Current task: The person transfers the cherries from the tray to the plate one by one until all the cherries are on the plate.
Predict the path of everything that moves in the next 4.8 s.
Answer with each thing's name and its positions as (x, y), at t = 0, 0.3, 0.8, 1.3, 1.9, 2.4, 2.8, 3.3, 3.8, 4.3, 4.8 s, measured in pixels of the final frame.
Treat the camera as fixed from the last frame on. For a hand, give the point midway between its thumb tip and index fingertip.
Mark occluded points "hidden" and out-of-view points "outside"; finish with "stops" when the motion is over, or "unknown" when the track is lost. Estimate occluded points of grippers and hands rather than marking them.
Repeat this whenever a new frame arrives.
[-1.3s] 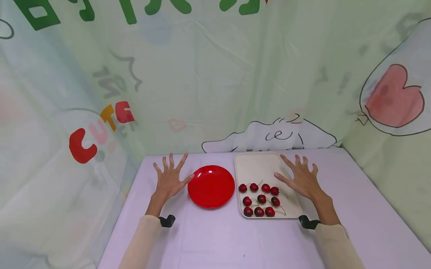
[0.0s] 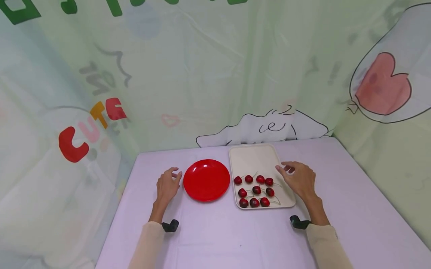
right hand: (290, 165) (290, 168) (290, 179) (289, 194) (284, 203) (285, 199) (287, 197) (289, 192) (292, 188) stops

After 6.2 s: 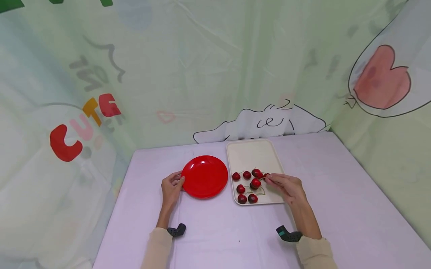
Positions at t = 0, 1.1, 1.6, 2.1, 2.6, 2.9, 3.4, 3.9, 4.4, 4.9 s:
pair of red cherries joined by stems: (257, 179) (251, 177) (247, 175) (246, 176) (242, 176) (240, 176) (234, 177) (231, 176) (227, 176) (223, 176)
right hand: (278, 174) (273, 173) (269, 171) (268, 173) (265, 172) (261, 172) (256, 173) (253, 170) (249, 170) (245, 169)

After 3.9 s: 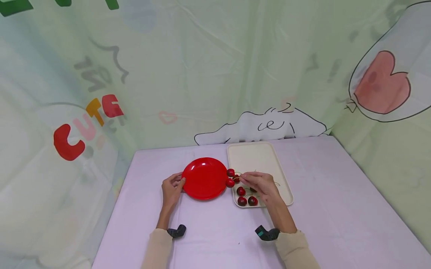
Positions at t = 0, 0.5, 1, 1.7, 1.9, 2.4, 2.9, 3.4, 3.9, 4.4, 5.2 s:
pair of red cherries joined by stems: (231, 178) (228, 178) (224, 178) (217, 178) (216, 178) (215, 179) (211, 179) (208, 178) (206, 178) (203, 178) (200, 178)
right hand: (253, 172) (249, 172) (246, 171) (240, 171) (239, 172) (237, 172) (234, 173) (231, 171) (228, 171) (225, 172) (222, 172)

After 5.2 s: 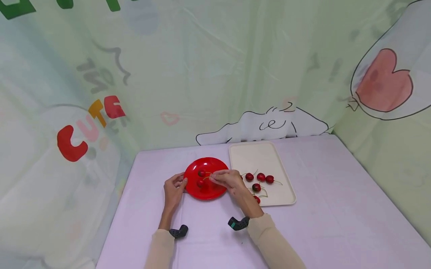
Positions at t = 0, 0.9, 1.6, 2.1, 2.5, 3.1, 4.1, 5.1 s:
pair of red cherries joined by stems: (202, 178) (197, 179) (195, 180) (194, 182) (193, 183) (193, 182) stops
right hand: (224, 172) (219, 172) (216, 172) (215, 172) (214, 172) (214, 172) (215, 173) (227, 170)

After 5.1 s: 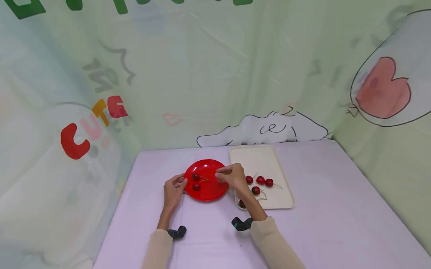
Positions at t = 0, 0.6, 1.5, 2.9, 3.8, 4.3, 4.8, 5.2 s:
right hand: (227, 172) (256, 175) (277, 193) (278, 196) (276, 192) (275, 189) (275, 186) (271, 185)

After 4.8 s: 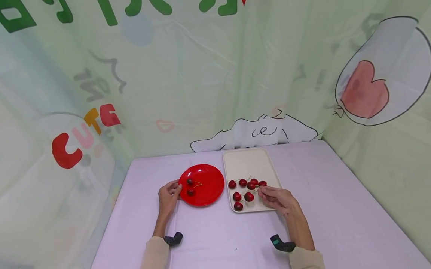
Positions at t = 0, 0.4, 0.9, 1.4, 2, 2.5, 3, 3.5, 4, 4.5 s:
pair of red cherries joined by stems: (251, 191) (247, 190) (243, 188) (241, 187) (238, 185) (235, 183) (232, 183) (225, 182) (219, 182) (214, 183)
right hand: (269, 187) (265, 186) (262, 185) (260, 182) (256, 181) (255, 179) (251, 178) (245, 176) (239, 176) (234, 176)

